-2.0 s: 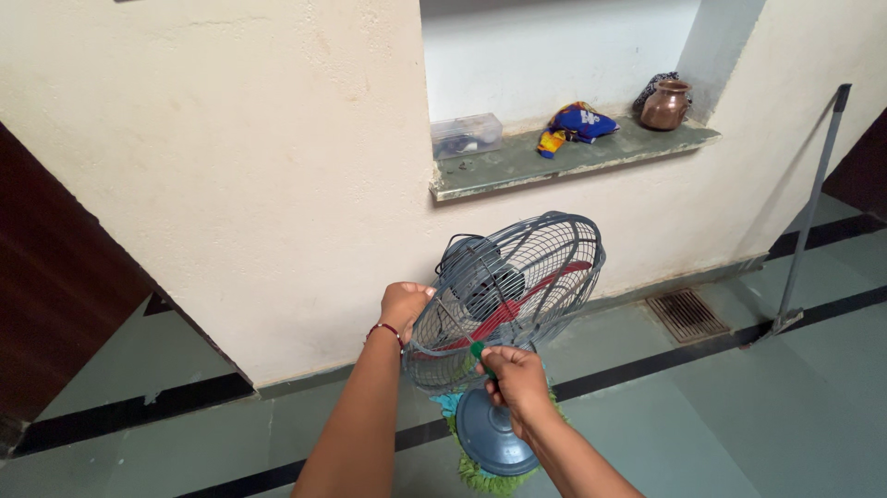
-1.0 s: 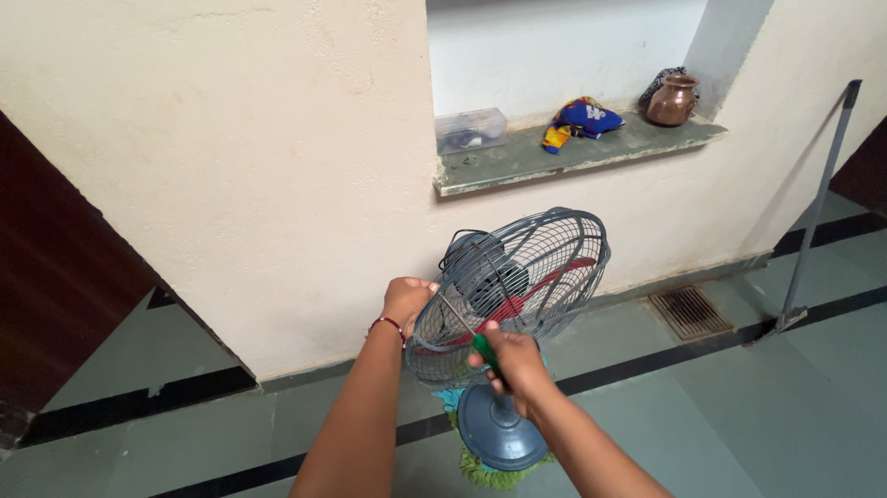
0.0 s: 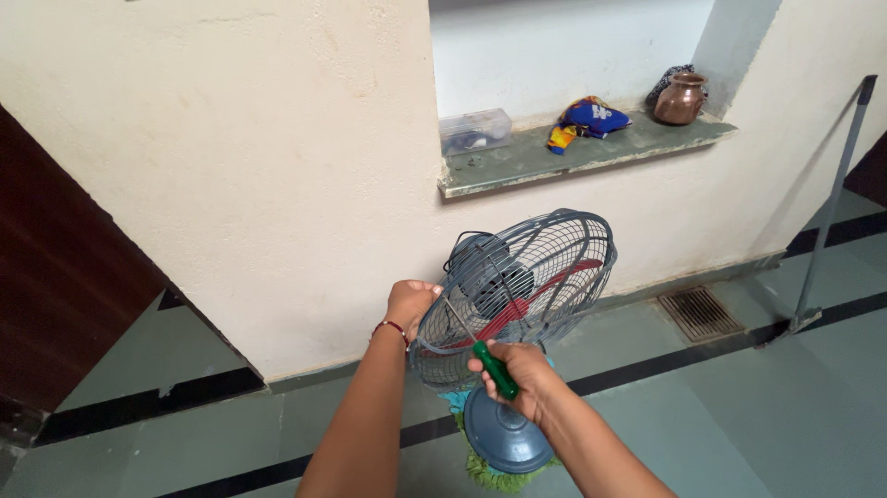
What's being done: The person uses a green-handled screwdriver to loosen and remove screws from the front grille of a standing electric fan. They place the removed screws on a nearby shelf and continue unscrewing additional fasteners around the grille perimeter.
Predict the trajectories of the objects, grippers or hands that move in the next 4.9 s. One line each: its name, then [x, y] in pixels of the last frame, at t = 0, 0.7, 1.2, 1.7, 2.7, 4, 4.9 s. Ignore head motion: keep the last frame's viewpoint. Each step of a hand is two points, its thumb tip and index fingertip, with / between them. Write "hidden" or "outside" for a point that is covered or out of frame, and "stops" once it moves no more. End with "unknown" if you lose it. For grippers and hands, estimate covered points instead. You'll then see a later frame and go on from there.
green-handled screwdriver: [481, 350] [487, 359] [476, 360] [482, 351] [478, 344] [450, 306] [451, 305]
right hand: [488, 338]/[480, 353] [476, 356]/[481, 362] [485, 353]/[469, 362] [477, 359]/[487, 355] [479, 352]/[483, 370] [443, 306]/[451, 298] [440, 303]/[449, 298]

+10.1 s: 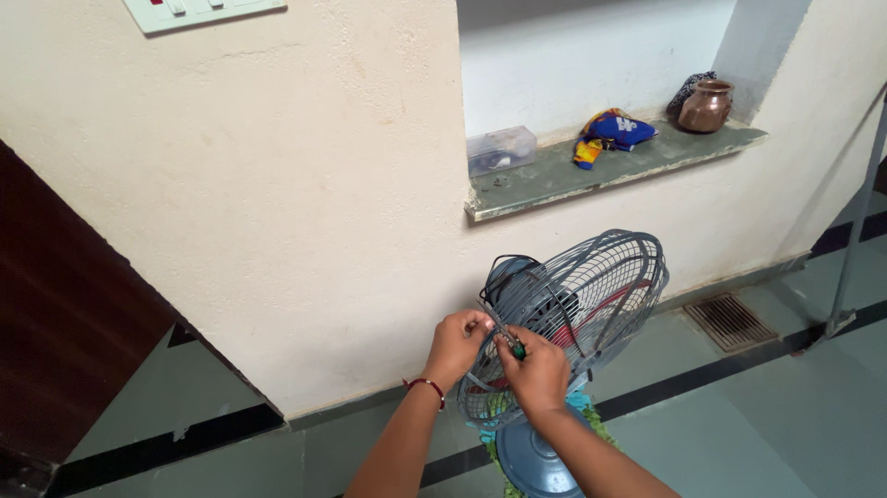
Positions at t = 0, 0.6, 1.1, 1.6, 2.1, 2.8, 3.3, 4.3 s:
green-handled screwdriver: [514, 346] [516, 346] [540, 344] [572, 367] [697, 339] [716, 257] [657, 179] [596, 161]
small metal screw: [496, 328] [494, 330] [500, 343] [507, 359] [571, 345] hidden hidden hidden
left hand: [488, 322]/[488, 324] [489, 323]/[487, 325] [456, 323]/[461, 333] [483, 327]/[518, 322] [547, 316]/[564, 315] [523, 257]/[528, 242] [526, 162]/[531, 156] [509, 195]/[507, 201]
right hand: [498, 338]/[509, 329] [499, 338]/[509, 329] [512, 336]/[514, 332] [539, 350]/[550, 353] [663, 334]/[667, 327] [706, 256]/[689, 249] [650, 165]/[643, 170] [588, 153]/[587, 159]

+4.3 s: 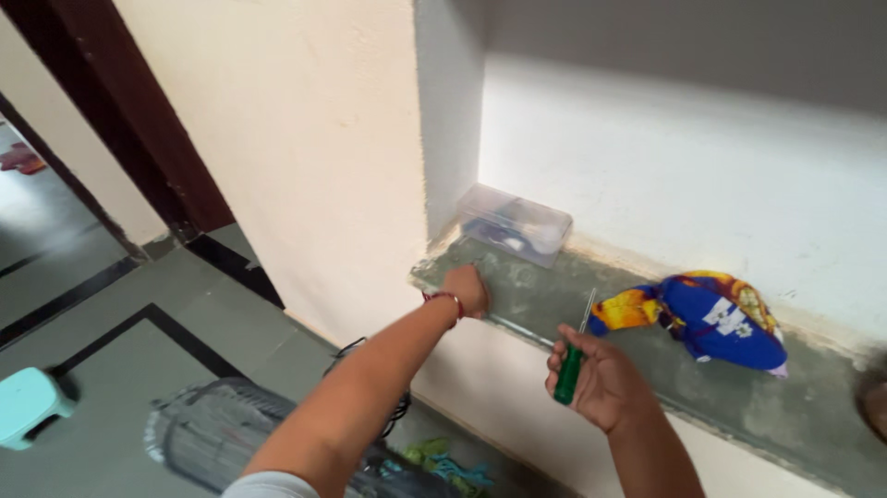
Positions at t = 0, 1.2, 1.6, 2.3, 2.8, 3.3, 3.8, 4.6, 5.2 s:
green-handled screwdriver: [575, 353] [582, 349] [586, 365] [574, 345] [475, 320] [348, 373] [214, 425] [196, 452] [170, 470]
left hand: [478, 298]/[474, 303] [482, 271]/[487, 267] [510, 278]/[518, 258] [479, 262]/[488, 223] [407, 324]/[397, 272] [221, 384]/[226, 315] [153, 441]/[173, 400] [167, 384]/[178, 379] [142, 384]/[146, 390]
right hand: [569, 333]/[566, 338] [575, 334]/[568, 334] [577, 350]/[571, 348] [570, 328]/[565, 329] [474, 300]/[466, 305] [345, 357]/[353, 346] [189, 440]/[239, 396] [179, 471]/[210, 448] [147, 488]/[183, 474]

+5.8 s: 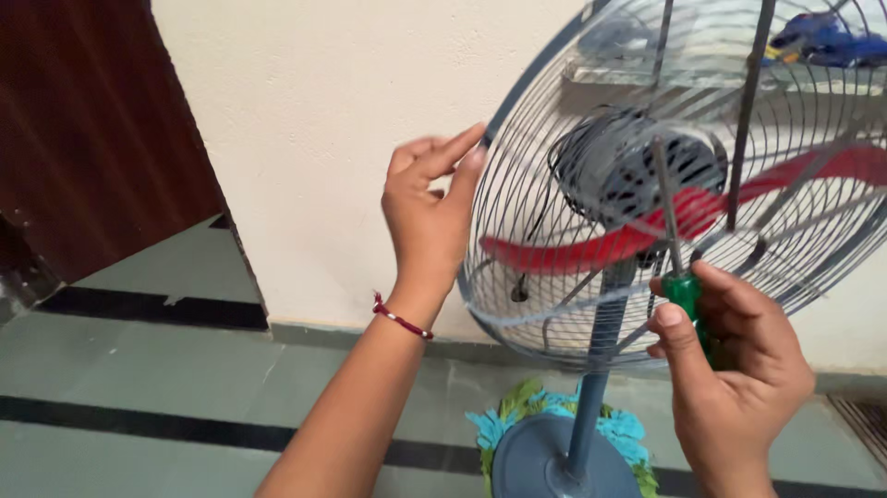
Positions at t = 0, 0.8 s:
green-handled screwdriver: [679, 279] [558, 357]
left hand: [481, 155]/[473, 124] [453, 280]/[449, 265]
right hand: [667, 308]/[700, 273] [555, 369]/[578, 338]

